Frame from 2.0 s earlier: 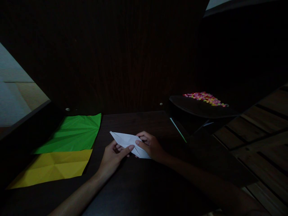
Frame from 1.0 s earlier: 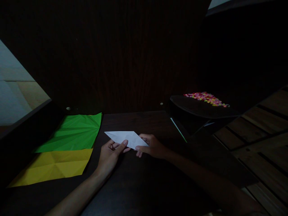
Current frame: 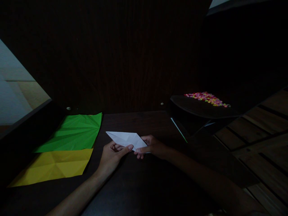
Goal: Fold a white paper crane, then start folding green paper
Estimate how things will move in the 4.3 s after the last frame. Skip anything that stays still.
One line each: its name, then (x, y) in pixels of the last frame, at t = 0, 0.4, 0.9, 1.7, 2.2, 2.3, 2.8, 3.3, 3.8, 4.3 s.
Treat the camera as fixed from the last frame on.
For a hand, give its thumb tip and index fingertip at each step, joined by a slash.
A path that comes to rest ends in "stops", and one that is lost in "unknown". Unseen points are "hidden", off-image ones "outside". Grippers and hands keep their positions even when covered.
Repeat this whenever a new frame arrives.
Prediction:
white folded paper: (129, 141) (127, 141) (128, 142) (132, 148) (133, 152) (134, 154) (135, 152) stops
left hand: (134, 146)/(128, 146) (133, 147)/(129, 147) (134, 147)/(128, 148) (135, 146)/(133, 151) (134, 147)/(131, 152) (134, 148)/(132, 153) (135, 146)/(133, 148) (134, 147)/(134, 153) stops
right hand: (135, 154)/(134, 148) (136, 154)/(135, 150) (135, 150)/(134, 145) (136, 147)/(131, 138) (137, 144)/(138, 150) (136, 147)/(136, 148) (135, 146)/(139, 149) (135, 145)/(140, 147) (135, 146)/(142, 149) (136, 147)/(142, 149)

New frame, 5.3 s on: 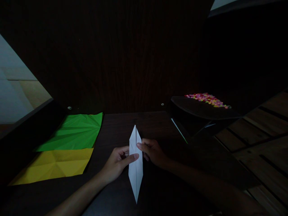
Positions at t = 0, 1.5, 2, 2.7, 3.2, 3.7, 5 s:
white folded paper: (136, 161) (132, 153) (130, 150) (128, 147) (125, 142) (125, 141) (130, 150)
left hand: (140, 156)/(143, 155) (134, 148)/(136, 146) (133, 146)/(133, 145) (132, 143)/(131, 144) (128, 140)/(128, 140) (128, 140)/(127, 138) (134, 147)/(134, 145)
right hand: (138, 144)/(143, 153) (134, 150)/(140, 158) (132, 152)/(139, 159) (132, 151)/(139, 158) (136, 144)/(139, 154) (134, 150)/(137, 152) (136, 146)/(137, 149)

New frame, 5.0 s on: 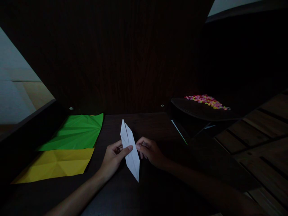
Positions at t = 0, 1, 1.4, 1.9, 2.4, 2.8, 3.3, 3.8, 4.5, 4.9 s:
white folded paper: (130, 150) (135, 150) (136, 150) (137, 150) (135, 159) (136, 159) (135, 158) (132, 156) (132, 152) (133, 153)
left hand: (134, 147)/(134, 145) (132, 150)/(135, 148) (134, 151)/(137, 146) (135, 151)/(138, 149) (137, 153)/(141, 152) (138, 155)/(143, 151) (138, 155)/(143, 150) (131, 144)/(136, 145) (133, 146)/(136, 142) (133, 145)/(137, 142)
right hand: (136, 146)/(137, 149) (139, 147)/(135, 150) (136, 149)/(137, 150) (137, 149)/(136, 149) (138, 144)/(145, 139) (139, 143)/(140, 143) (140, 142)/(141, 143) (137, 147)/(146, 136) (136, 151)/(138, 149) (135, 152)/(140, 148)

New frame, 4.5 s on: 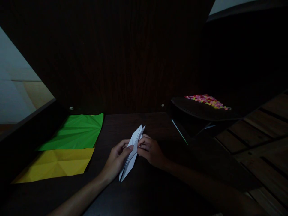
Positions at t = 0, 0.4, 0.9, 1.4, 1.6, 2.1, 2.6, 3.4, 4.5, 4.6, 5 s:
white folded paper: (133, 152) (133, 153) (133, 151) (135, 153) (134, 153) (132, 152) (133, 153) (130, 148) (135, 158) (135, 157) (137, 154)
left hand: (133, 146)/(136, 142) (134, 145)/(138, 142) (132, 144)/(137, 141) (133, 147)/(134, 138) (135, 150)/(133, 137) (137, 148)/(133, 136) (140, 153)/(135, 138) (135, 149)/(131, 140) (139, 157)/(141, 147) (138, 151)/(140, 150) (140, 154)/(140, 154)
right hand: (136, 150)/(139, 149) (135, 152)/(140, 148) (135, 147)/(136, 146) (136, 149)/(138, 149) (135, 150)/(137, 149) (135, 148)/(136, 151) (136, 145)/(137, 133) (134, 152)/(138, 149) (136, 147)/(143, 154) (137, 146)/(143, 154) (139, 142)/(143, 152)

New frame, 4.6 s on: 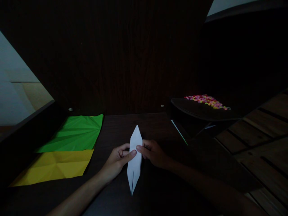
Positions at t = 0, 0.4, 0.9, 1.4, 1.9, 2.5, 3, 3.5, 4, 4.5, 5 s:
white folded paper: (135, 158) (137, 155) (135, 154) (136, 153) (139, 146) (141, 148) (141, 153) (140, 158) (135, 152) (135, 147) (134, 147)
left hand: (138, 152)/(140, 151) (140, 155)/(140, 155) (143, 162)/(142, 165) (143, 163)/(144, 161) (142, 163)/(142, 163) (142, 168)/(144, 169) (144, 169)/(146, 171) (141, 160)/(138, 175) (135, 148)/(138, 153) (133, 146)/(129, 134) (133, 146)/(132, 143)
right hand: (137, 147)/(143, 155) (139, 143)/(143, 153) (136, 148)/(142, 156) (135, 148)/(141, 157) (137, 144)/(143, 154) (139, 143)/(142, 150) (136, 149)/(142, 155) (137, 144)/(144, 158) (136, 151)/(136, 140) (137, 146)/(137, 129) (136, 146)/(133, 139)

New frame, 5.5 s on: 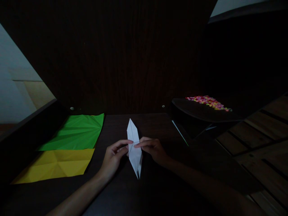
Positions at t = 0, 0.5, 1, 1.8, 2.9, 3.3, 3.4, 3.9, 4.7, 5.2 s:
white folded paper: (135, 148) (134, 147) (134, 147) (135, 139) (135, 141) (135, 138) (135, 138) (134, 137) (134, 136) (135, 143)
left hand: (131, 147)/(133, 143) (133, 146)/(132, 144) (133, 147)/(130, 141) (131, 152)/(133, 140) (132, 157)/(136, 151) (133, 150)/(129, 144) (133, 149)/(128, 141) (132, 148)/(127, 142) (131, 147)/(133, 146) (139, 157)/(137, 155)
right hand: (140, 147)/(135, 149) (138, 146)/(136, 141) (137, 143)/(140, 150) (139, 152)/(143, 141) (145, 150)/(138, 151) (140, 148)/(140, 150) (140, 148)/(140, 149) (139, 147)/(143, 139) (139, 147)/(141, 146) (139, 154)/(142, 152)

